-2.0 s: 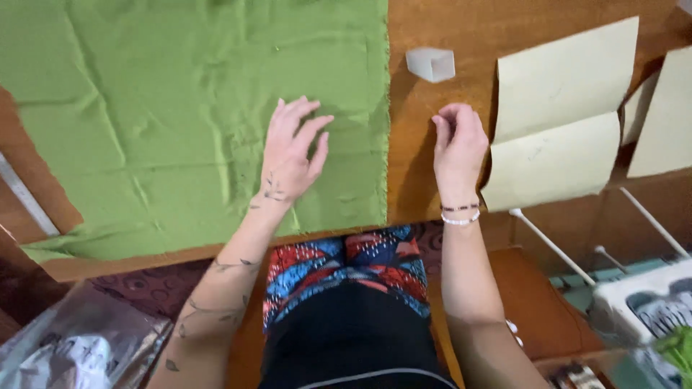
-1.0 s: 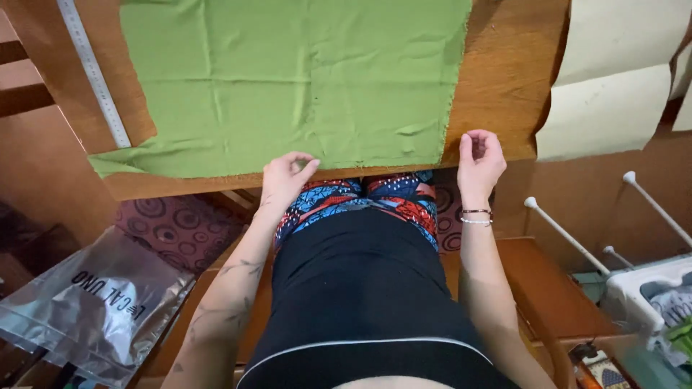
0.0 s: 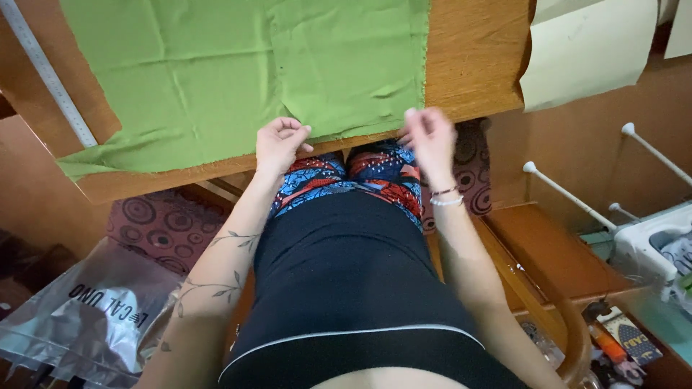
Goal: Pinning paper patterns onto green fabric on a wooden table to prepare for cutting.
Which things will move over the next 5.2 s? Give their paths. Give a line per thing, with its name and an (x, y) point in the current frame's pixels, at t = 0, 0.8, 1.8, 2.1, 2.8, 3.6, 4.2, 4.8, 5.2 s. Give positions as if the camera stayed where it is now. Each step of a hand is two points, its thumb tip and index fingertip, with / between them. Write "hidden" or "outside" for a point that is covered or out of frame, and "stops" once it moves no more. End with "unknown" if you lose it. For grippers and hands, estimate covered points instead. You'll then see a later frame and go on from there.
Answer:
left hand: (309, 131)/(300, 128) (306, 135)/(294, 131) (329, 114)/(319, 86) (342, 115)/(335, 59) (254, 127)/(229, 96) (320, 163)/(306, 114) (280, 137)/(286, 124) stops
right hand: (411, 110)/(409, 120) (396, 112)/(387, 116) (396, 96)/(401, 80) (349, 89)/(361, 43) (455, 75)/(463, 80) (459, 72)/(465, 75) (324, 128)/(326, 124) (304, 143)/(304, 139) (301, 141)/(302, 137)

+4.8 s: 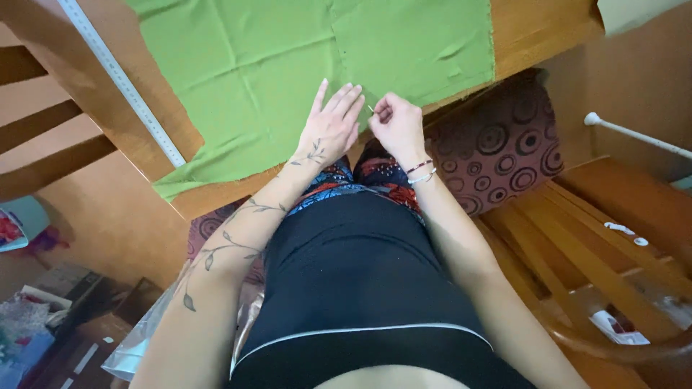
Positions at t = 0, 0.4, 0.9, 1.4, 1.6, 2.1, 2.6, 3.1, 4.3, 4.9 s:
creased cream paper pattern: (636, 11) (636, 11) (636, 11) (636, 11) (636, 11) (636, 11) (636, 11) outside (425, 4) (404, 3)
left hand: (357, 124)/(363, 98) (354, 121)/(360, 98) (350, 120)/(359, 97) (350, 117)/(358, 98) (361, 121)/(370, 97) (410, 108)/(404, 66) (577, 56)/(577, 45) (506, 93)/(500, 93) (354, 49)/(337, 21) (360, 84)/(349, 81)
right hand: (376, 117)/(375, 114) (373, 116)/(373, 112) (369, 110)/(369, 106) (375, 110)/(381, 107) (378, 113)/(384, 109) outside/(645, 32) outside outside outside outside

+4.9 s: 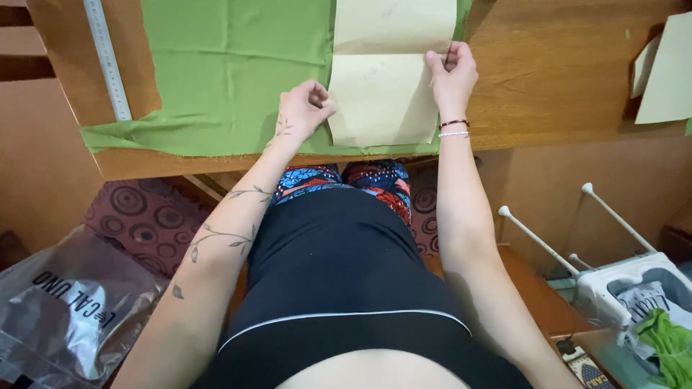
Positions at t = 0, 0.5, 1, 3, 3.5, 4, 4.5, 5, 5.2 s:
left hand: (335, 107)/(326, 101) (332, 108)/(320, 101) (333, 110)/(322, 103) (348, 146)/(351, 76) (351, 146)/(350, 77) (355, 147)/(355, 95) (298, 164)/(298, 166) (322, 155)/(322, 148) (340, 149)/(340, 128)
right hand: (430, 54)/(438, 51) (428, 55)/(444, 32) (438, 4)/outside outside (349, 79)/(355, 44) (351, 34)/outside (362, 28)/outside (445, 78)/(455, 68) (443, 74)/(452, 66)

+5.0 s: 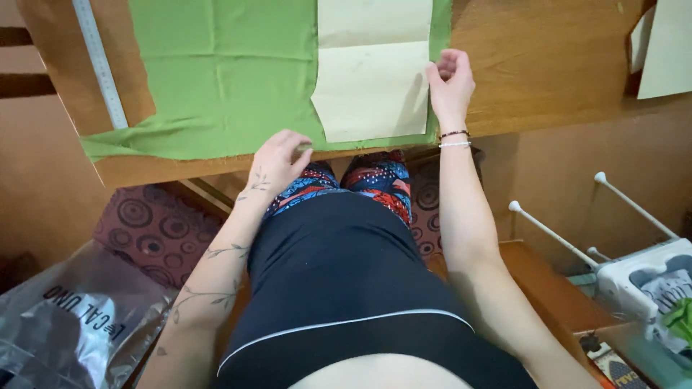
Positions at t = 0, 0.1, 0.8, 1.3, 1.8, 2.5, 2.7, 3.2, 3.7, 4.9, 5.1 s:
creased cream paper pattern: (373, 48) (372, 46) (451, 68) (627, 52) (653, 6) stops
sewing pin: hidden hidden hidden hidden hidden (436, 43) (430, 33) outside outside hidden hidden
left hand: (311, 151)/(312, 144) (330, 144)/(328, 123) (324, 124)/(323, 112) (364, 127)/(364, 122) (417, 79)/(418, 75) (428, 47)/(425, 47) (427, 34)/(427, 34) outside (427, 2)/outside outside outside
right hand: (430, 65)/(439, 54) (428, 61)/(436, 52) (494, 80)/(505, 65) (620, 84)/(619, 83) (477, 9)/outside (440, 39)/(441, 36) (433, 41)/(432, 34) (432, 3)/(434, 2) outside outside outside

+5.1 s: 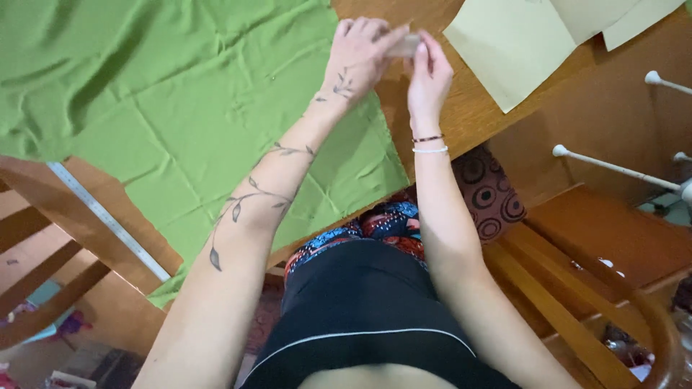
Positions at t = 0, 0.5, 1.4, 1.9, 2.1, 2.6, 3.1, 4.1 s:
small translucent plastic pin box: (403, 45) (397, 65) (391, 51) hidden hidden hidden hidden hidden
sewing pin: hidden hidden hidden (335, 153) (333, 159) (344, 162) (356, 170) (372, 146)
left hand: (387, 56)/(405, 30) (380, 68)/(400, 52) (372, 78)/(358, 61) (327, 170)/(322, 161) (336, 168)/(331, 158) (346, 169)/(348, 162) (359, 176)/(363, 175) (357, 138)/(355, 130)
right hand: (417, 50)/(419, 34) (405, 68)/(407, 58) (362, 126)/(365, 124) (337, 154)/(337, 150) (335, 161)/(335, 157) (347, 165)/(346, 162) (360, 169)/(357, 170) (377, 148)/(378, 147)

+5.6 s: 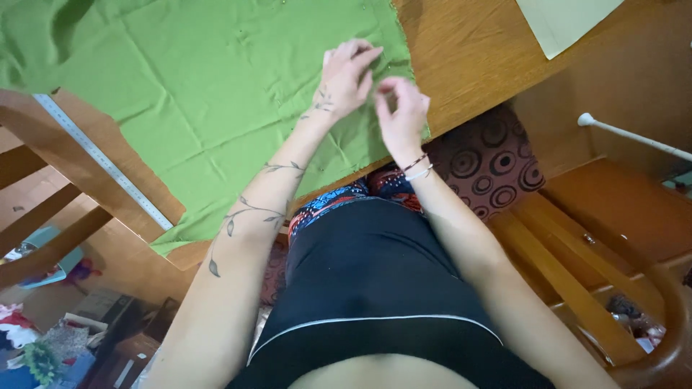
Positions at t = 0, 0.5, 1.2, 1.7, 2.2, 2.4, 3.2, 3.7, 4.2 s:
left hand: (368, 69)/(382, 49) (312, 81)/(321, 69) (323, 152)/(329, 145) (349, 180)/(347, 167) (350, 180)/(348, 165) (351, 181)/(348, 165) (369, 137)/(366, 124) (438, 13)/outside (422, 24)/outside
right hand: (376, 91)/(378, 86) (334, 112)/(337, 108) (394, 112)/(391, 111) (368, 157)/(366, 156) (364, 161)/(365, 159) (363, 162)/(361, 160) unknown

